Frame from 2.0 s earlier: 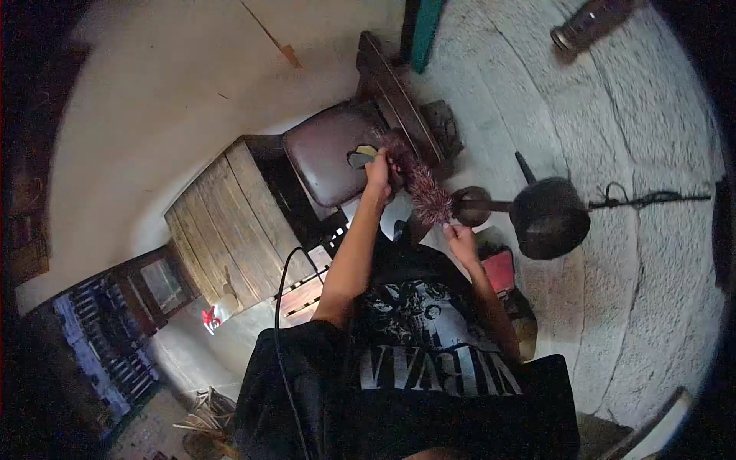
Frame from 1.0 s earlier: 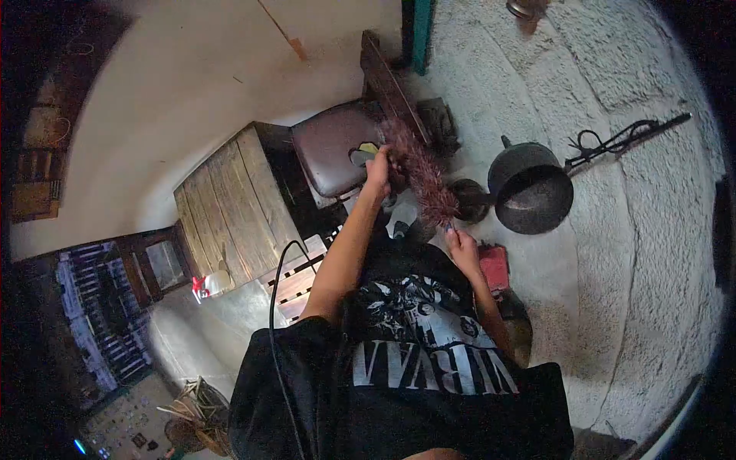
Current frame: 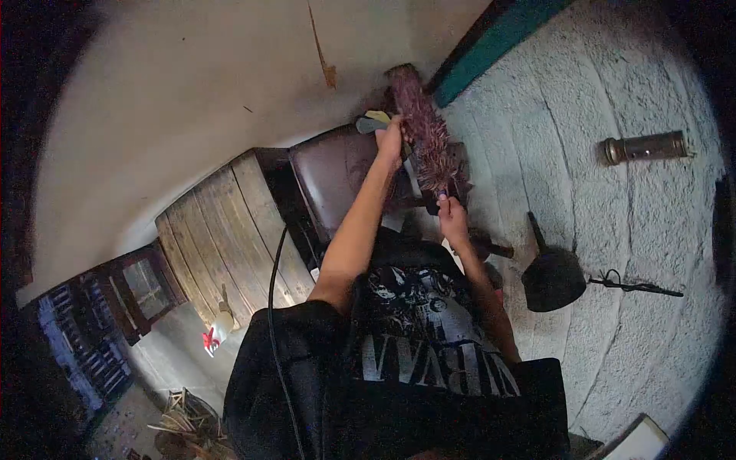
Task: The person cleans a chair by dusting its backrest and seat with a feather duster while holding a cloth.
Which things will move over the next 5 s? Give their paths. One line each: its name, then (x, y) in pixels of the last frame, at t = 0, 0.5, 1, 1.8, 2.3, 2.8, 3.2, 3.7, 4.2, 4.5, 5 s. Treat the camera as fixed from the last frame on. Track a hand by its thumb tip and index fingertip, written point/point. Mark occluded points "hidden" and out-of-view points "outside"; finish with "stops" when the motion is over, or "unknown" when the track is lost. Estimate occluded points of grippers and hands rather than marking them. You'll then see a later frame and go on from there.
maroon feather duster: (424, 132) (420, 139) (435, 174) (464, 237) (463, 237) (438, 201) (412, 141) (405, 135) (411, 151) (420, 178) (440, 227)
yellow-green and gray cloth: (381, 124) (374, 117) (392, 145) (423, 231) (419, 227) (394, 184) (368, 144) (357, 119) (373, 124) (371, 146) (407, 222)
left hand: (402, 117)/(404, 125) (394, 107)/(395, 116) (413, 137)/(412, 145) (443, 223)/(445, 234) (437, 218)/(439, 230) (415, 176)/(416, 188) (391, 137)/(390, 147) (377, 111)/(377, 119) (392, 119)/(391, 128) (390, 137)/(391, 147) (425, 213)/(425, 223)
right hand: (442, 196)/(440, 205) (441, 196)/(440, 204) (458, 227)/(459, 238) (482, 296)/(478, 300) (482, 296)/(477, 301) (459, 258)/(458, 268) (432, 196)/(432, 206) (421, 184)/(426, 200) (425, 197)/(430, 211) (436, 219)/(440, 230) (455, 276)/(456, 285)

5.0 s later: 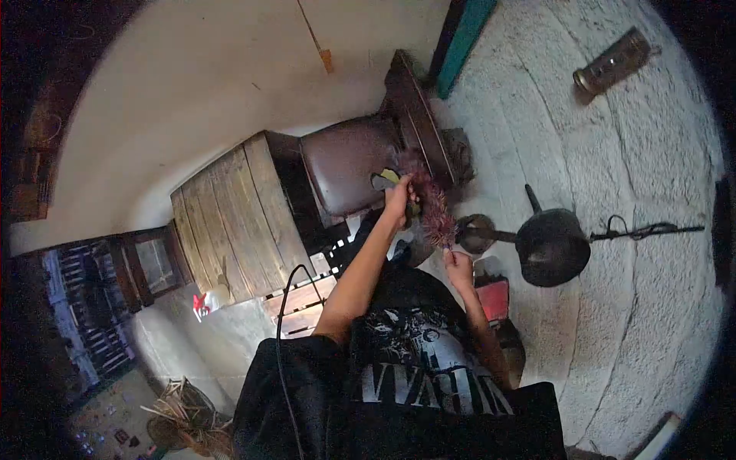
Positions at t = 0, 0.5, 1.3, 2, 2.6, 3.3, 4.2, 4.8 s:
maroon feather duster: (431, 198) (442, 222) (427, 197) (390, 119) (395, 126) (416, 186) (447, 232) (447, 218)
yellow-green and gray cloth: (391, 183) (397, 208) (368, 144) (345, 94) (344, 99) (364, 126) (399, 201) (400, 187)
left hand: (409, 175)/(410, 185) (417, 200)/(418, 213) (385, 134)/(387, 144) (359, 83)/(360, 89) (359, 86)/(359, 94) (380, 115)/(382, 124) (419, 191)/(419, 200) (421, 182)/(422, 192)
right hand: (446, 250)/(449, 262) (460, 277)/(461, 287) (452, 240)/(453, 250) (405, 150)/(410, 164) (407, 155)/(413, 168) (432, 221)/(434, 234) (466, 291)/(466, 295) (469, 286)/(466, 294)

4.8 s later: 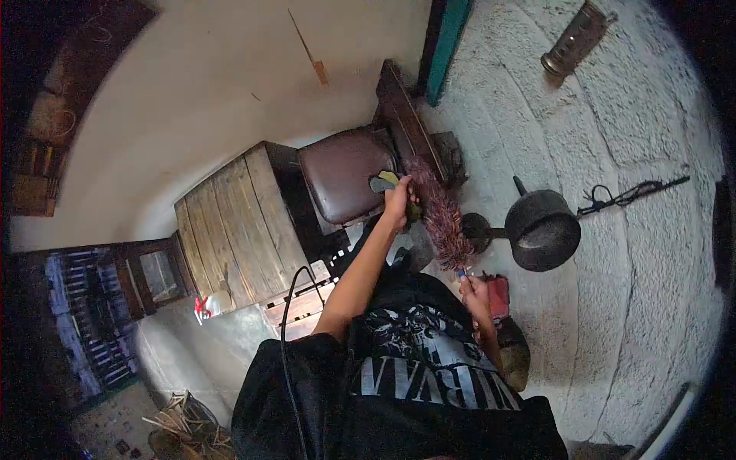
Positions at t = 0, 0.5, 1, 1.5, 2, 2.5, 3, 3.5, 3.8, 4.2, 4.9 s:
maroon feather duster: (438, 213) (414, 155) (396, 106) (400, 122) (418, 160) (435, 206) (434, 206) (425, 183) (419, 169) (404, 125) (398, 107)
yellow-green and gray cloth: (390, 183) (367, 128) (347, 97) (350, 106) (367, 142) (384, 199) (381, 201) (362, 179) (363, 168) (355, 121) (345, 74)
left hand: (410, 177)/(411, 187) (384, 121)/(386, 131) (363, 90)/(363, 98) (367, 97)/(368, 106) (387, 134)/(388, 145) (403, 193)/(403, 203) (399, 194)/(401, 207) (382, 172)/(382, 182) (381, 160)/(383, 169) (374, 114)/(373, 122) (362, 65)/(364, 73)
right hand: (464, 279)/(461, 287) (437, 216)/(435, 227) (414, 162)/(415, 173) (424, 176)/(424, 185) (447, 215)/(447, 222) (464, 263)/(465, 267) (455, 268)/(457, 275) (443, 246)/(446, 253) (441, 229)/(444, 238) (422, 177)/(425, 190) (411, 157)/(415, 169)

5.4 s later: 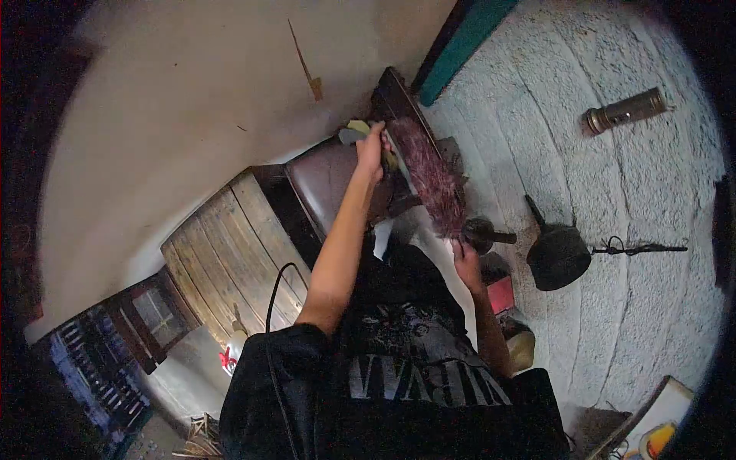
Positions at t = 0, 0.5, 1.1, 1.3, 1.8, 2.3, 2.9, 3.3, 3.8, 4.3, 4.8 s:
maroon feather duster: (430, 176) (462, 232) (461, 258) (454, 251) (431, 214) (398, 156) (397, 139) (418, 192) (448, 245) (463, 250) (455, 225)
yellow-green and gray cloth: (361, 133) (402, 207) (417, 249) (412, 250) (384, 211) (354, 154) (341, 130) (370, 172) (410, 235) (419, 246) (414, 218)
left hand: (383, 122)/(382, 134) (420, 197)/(421, 203) (435, 239)/(437, 246) (429, 239)/(430, 248) (401, 200)/(403, 209) (373, 144)/(373, 152) (361, 118)/(362, 127) (389, 160)/(390, 169) (429, 227)/(430, 238) (437, 237)/(435, 247) (434, 210)/(433, 218)
right hand: (455, 242)/(455, 245) (483, 294)/(482, 294) (483, 305)/(482, 305) (474, 295)/(475, 294) (451, 262)/(455, 267) (418, 198)/(424, 211) (416, 189)/(423, 203) (439, 234)/(445, 240) (469, 288)/(470, 289) (481, 303)/(482, 304) (478, 287)/(477, 288)

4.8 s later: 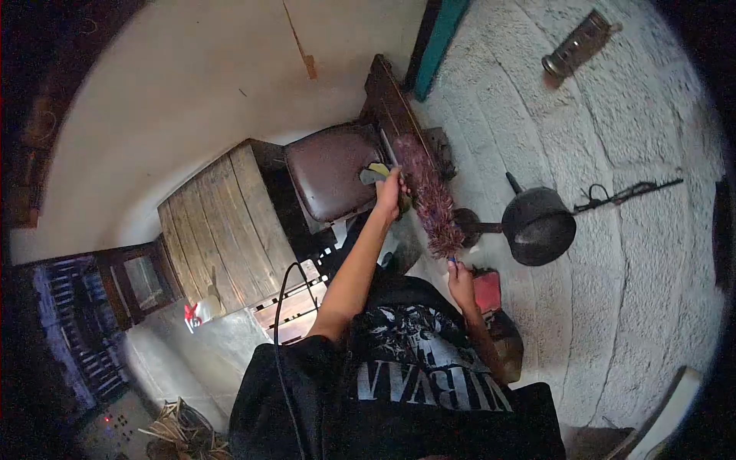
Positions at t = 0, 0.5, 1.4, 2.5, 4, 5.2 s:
maroon feather duster: (429, 195) (392, 112) (347, 138) (313, 164) (331, 156) (332, 170)
yellow-green and gray cloth: (381, 175) (346, 120) (291, 149) (266, 156) (274, 153) (276, 167)
left hand: (401, 168)/(401, 177) (363, 112)/(364, 121) (304, 138)/(305, 145) (274, 144)/(278, 151) (281, 141)/(284, 147) (281, 156)/(283, 161)
right hand: (451, 263)/(452, 267) (413, 171)/(416, 183) (358, 166)/(362, 173) (333, 186)/(341, 192) (344, 180)/(347, 191) (338, 195)/(346, 203)

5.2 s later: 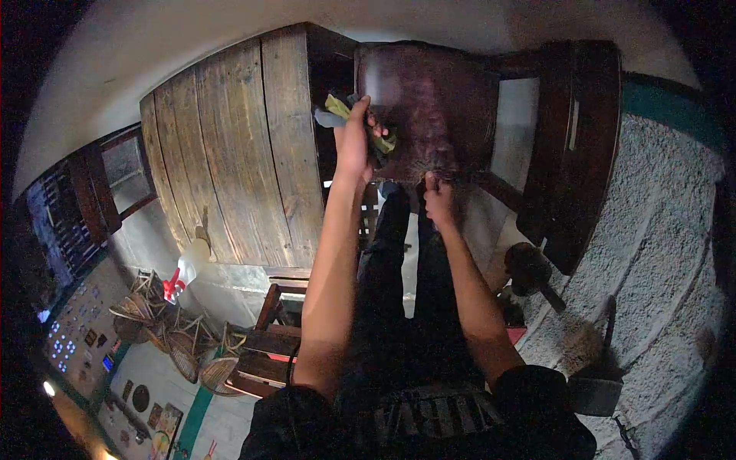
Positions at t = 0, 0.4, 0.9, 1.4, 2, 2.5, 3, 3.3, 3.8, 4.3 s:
maroon feather duster: (430, 129) (414, 118) (430, 116) (428, 104) (422, 95) (444, 95) (438, 103) (422, 108) (462, 118) (463, 117)
yellow-green and gray cloth: (350, 117) (340, 129) (337, 132) (355, 126) (349, 88) (356, 107) (320, 98) (307, 99) (355, 85) (370, 105)
left hand: (368, 100)/(368, 111) (364, 107)/(368, 128) (375, 99)/(377, 122) (396, 93)/(397, 111) (381, 58)/(383, 56) (366, 75)/(373, 85) (339, 78)/(341, 84) (334, 79)/(331, 85) (384, 75)/(379, 85) (394, 96)/(393, 100)
right hand: (425, 174)/(428, 187) (436, 178)/(434, 182) (444, 171)/(453, 161) (457, 159)/(464, 145) (455, 148)/(460, 139) (457, 147)/(464, 138) (449, 159)/(456, 154) (437, 165)/(445, 162) (457, 173)/(463, 173) (456, 176)/(465, 173)

